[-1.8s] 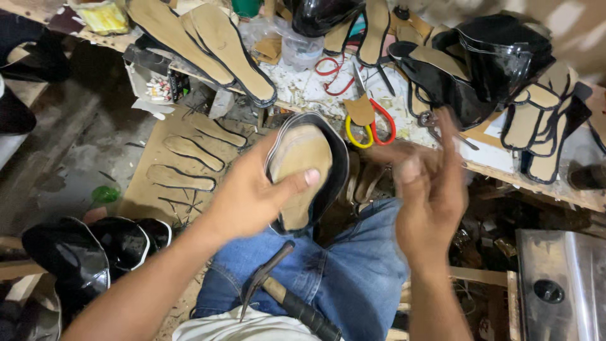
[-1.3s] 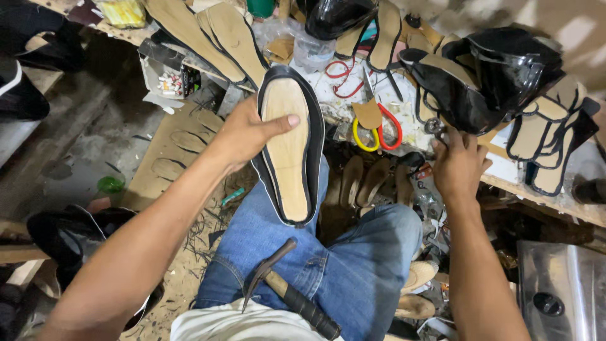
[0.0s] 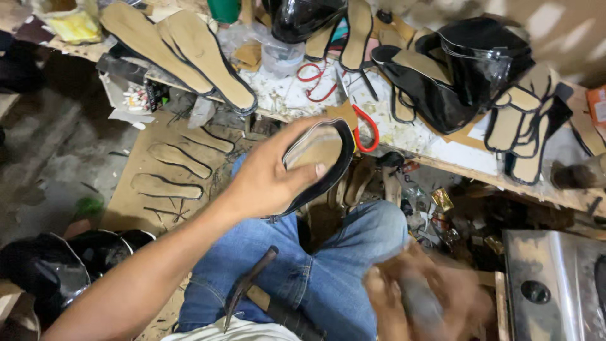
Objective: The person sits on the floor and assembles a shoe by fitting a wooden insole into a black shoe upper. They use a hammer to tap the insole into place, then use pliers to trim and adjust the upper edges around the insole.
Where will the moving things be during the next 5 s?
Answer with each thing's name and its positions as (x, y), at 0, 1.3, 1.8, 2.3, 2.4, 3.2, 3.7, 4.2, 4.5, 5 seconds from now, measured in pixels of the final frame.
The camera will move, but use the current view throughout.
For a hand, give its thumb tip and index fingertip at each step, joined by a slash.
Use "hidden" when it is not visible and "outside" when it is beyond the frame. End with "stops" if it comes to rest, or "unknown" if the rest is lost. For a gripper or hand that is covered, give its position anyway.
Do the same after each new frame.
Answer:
black shoe upper on wooden last with insole: (312, 163) (322, 223) (319, 219) (295, 205) (292, 206) (272, 195) (285, 201) (294, 207) stops
dark metal pliers: (419, 298) (390, 261) (376, 248) (333, 229) (326, 226) (293, 208) (323, 220) (332, 215) (335, 211) (329, 211)
left hand: (320, 170)/(323, 119) (321, 250)/(362, 228) (329, 239)/(355, 215) (298, 218)/(315, 188) (292, 218)/(308, 188) (269, 204)/(282, 169) (285, 210)/(298, 183) (293, 210)/(308, 183) (293, 207)/(308, 181) (295, 206)/(307, 178)
right hand: (372, 267)/(388, 241) (388, 282)/(428, 323) (365, 265)/(384, 273) (324, 238)/(331, 232) (317, 236)/(325, 232) (299, 231)/(308, 223) (328, 244)/(336, 238) (332, 238)/(352, 246) (331, 231)/(357, 245) (323, 227)/(345, 234)

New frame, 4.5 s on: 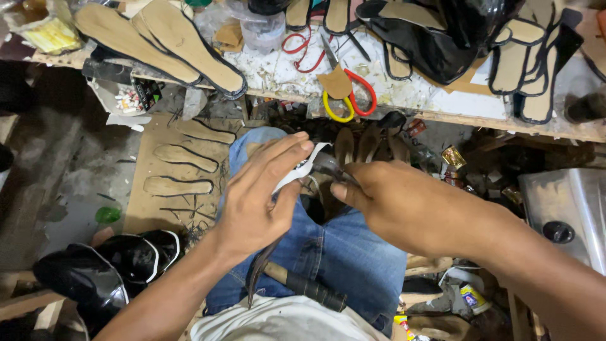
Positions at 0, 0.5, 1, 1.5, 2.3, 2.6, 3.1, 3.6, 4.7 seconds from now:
black shoe upper on wooden last with insole: (295, 170) (295, 171) (260, 158) (249, 174) (267, 175) (262, 166) (290, 149) (293, 156) (292, 159)
hammer with black-wrapped handle: (289, 279) (289, 279) (289, 279) (289, 279) (289, 279) (289, 279) (277, 267) (372, 168) (348, 212)
dark metal pliers: (335, 170) (329, 170) (281, 164) (268, 170) (302, 192) (323, 230) (354, 284) stops
left hand: (294, 175)/(303, 144) (296, 174)/(302, 141) (269, 173)/(255, 120) (238, 150)/(258, 134) (260, 162)/(259, 134) (250, 143)/(242, 122) (282, 119)/(283, 97) (293, 151)/(299, 121) (294, 165)/(291, 120)
right hand: (335, 192)/(364, 204) (326, 190)/(350, 194) (291, 185)/(301, 176) (286, 193)/(287, 174) (338, 211)/(336, 194) (349, 264)/(357, 240) (270, 294)/(267, 256) (363, 178)/(359, 136) (327, 198)/(338, 190)

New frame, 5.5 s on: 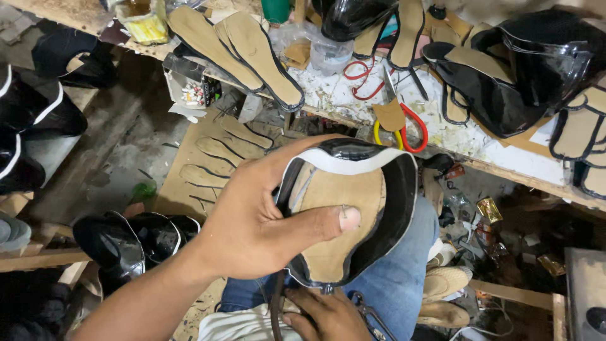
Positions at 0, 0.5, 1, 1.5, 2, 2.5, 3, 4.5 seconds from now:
black shoe upper on wooden last with insole: (346, 210) (337, 201) (323, 230) (336, 194) (335, 195) (327, 255) (328, 263) (364, 166)
hammer with black-wrapped handle: (282, 305) (285, 300) (306, 311) stops
left hand: (351, 218)/(355, 150) (344, 205)/(344, 147) (312, 184)/(332, 139) (305, 174)/(330, 171) (302, 172)/(332, 174) (307, 228)/(318, 228) (307, 228)/(321, 227) (341, 143)/(337, 154)
right hand: (287, 321)/(290, 294) (291, 317)/(295, 293) (374, 268)/(348, 250) (349, 268)/(389, 216) (347, 254)/(380, 220) (373, 239)/(364, 222) (376, 253)/(359, 243) (412, 158)/(411, 138)

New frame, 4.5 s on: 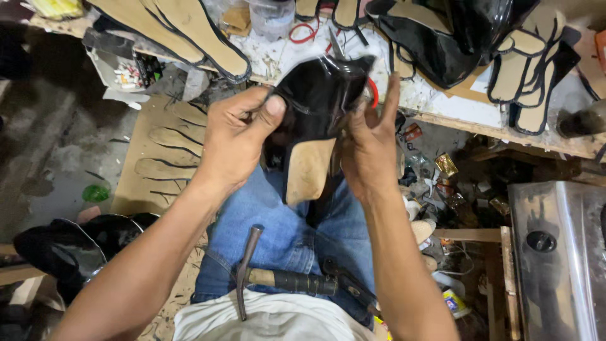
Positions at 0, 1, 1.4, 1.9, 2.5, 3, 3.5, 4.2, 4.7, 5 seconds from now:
black shoe upper on wooden last with insole: (312, 125) (284, 174) (272, 147) (286, 148) (282, 158) (283, 153) (270, 163) (278, 160) (277, 160) (282, 141)
dark metal pliers: (348, 284) (348, 284) (348, 284) (356, 242) (318, 164) (305, 157) (296, 150) (322, 157) (311, 158) (313, 164)
left hand: (285, 102)/(284, 116) (272, 188)/(278, 127) (263, 153)/(247, 122) (279, 157)/(266, 119) (275, 177)/(276, 129) (281, 168)/(275, 126) (277, 138)/(280, 118) (285, 136)/(281, 120) (282, 159)/(290, 114) (282, 135)/(277, 88)
right hand: (357, 111)/(355, 92) (309, 177)/(282, 161) (338, 229)/(345, 225) (353, 253)/(357, 248) (324, 183)/(324, 160) (308, 167)/(314, 159) (300, 159)/(304, 150) (337, 166)/(339, 168) (306, 165)/(312, 162) (302, 168)/(308, 162)

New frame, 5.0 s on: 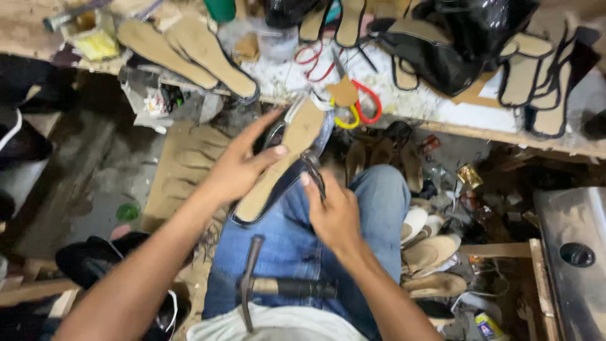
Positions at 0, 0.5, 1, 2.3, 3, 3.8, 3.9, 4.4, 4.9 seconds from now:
black shoe upper on wooden last with insole: (286, 153) (260, 186) (281, 150) (290, 152) (294, 154) (304, 160) (314, 186) (314, 221) (308, 206)
dark metal pliers: (314, 173) (284, 201) (300, 181) (285, 181) (286, 181) (308, 235) (324, 261) stops
left hand: (286, 148)/(280, 105) (219, 236)/(219, 194) (262, 185)/(263, 156) (268, 170)/(269, 142) (275, 164)/(267, 138) (268, 200)/(268, 149) (270, 219)/(276, 163) (256, 228)/(280, 189) (256, 218)/(275, 183)
right hand: (305, 178)/(311, 173) (280, 212)/(291, 204) (294, 196)/(309, 204) (307, 196)/(306, 190) (288, 194)/(297, 192) (304, 250)/(318, 234) (358, 226)/(344, 228) (362, 244)/(370, 197) (337, 240)/(351, 200)

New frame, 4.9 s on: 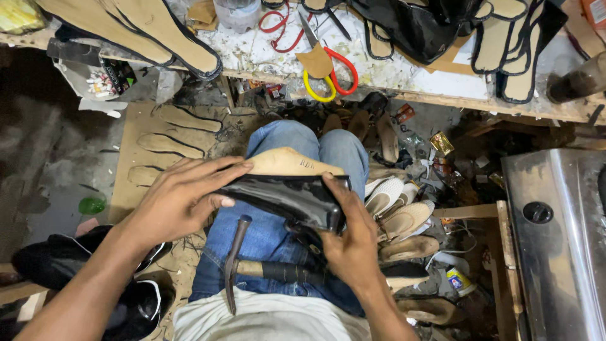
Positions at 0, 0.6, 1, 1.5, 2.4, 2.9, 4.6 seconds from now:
black shoe upper on wooden last with insole: (284, 188) (282, 158) (263, 154) (279, 144) outside outside (600, 213)
left hand: (229, 204)/(247, 166) (202, 138)/(222, 117) (233, 142)/(253, 135) (264, 154)/(268, 128) (252, 139)/(265, 134) (210, 130)/(223, 125) (274, 158)/(279, 138)
right hand: (316, 219)/(328, 177) (311, 206)/(321, 199) (296, 229)/(320, 178) (293, 222)/(322, 178) (597, 300)/outside outside outside

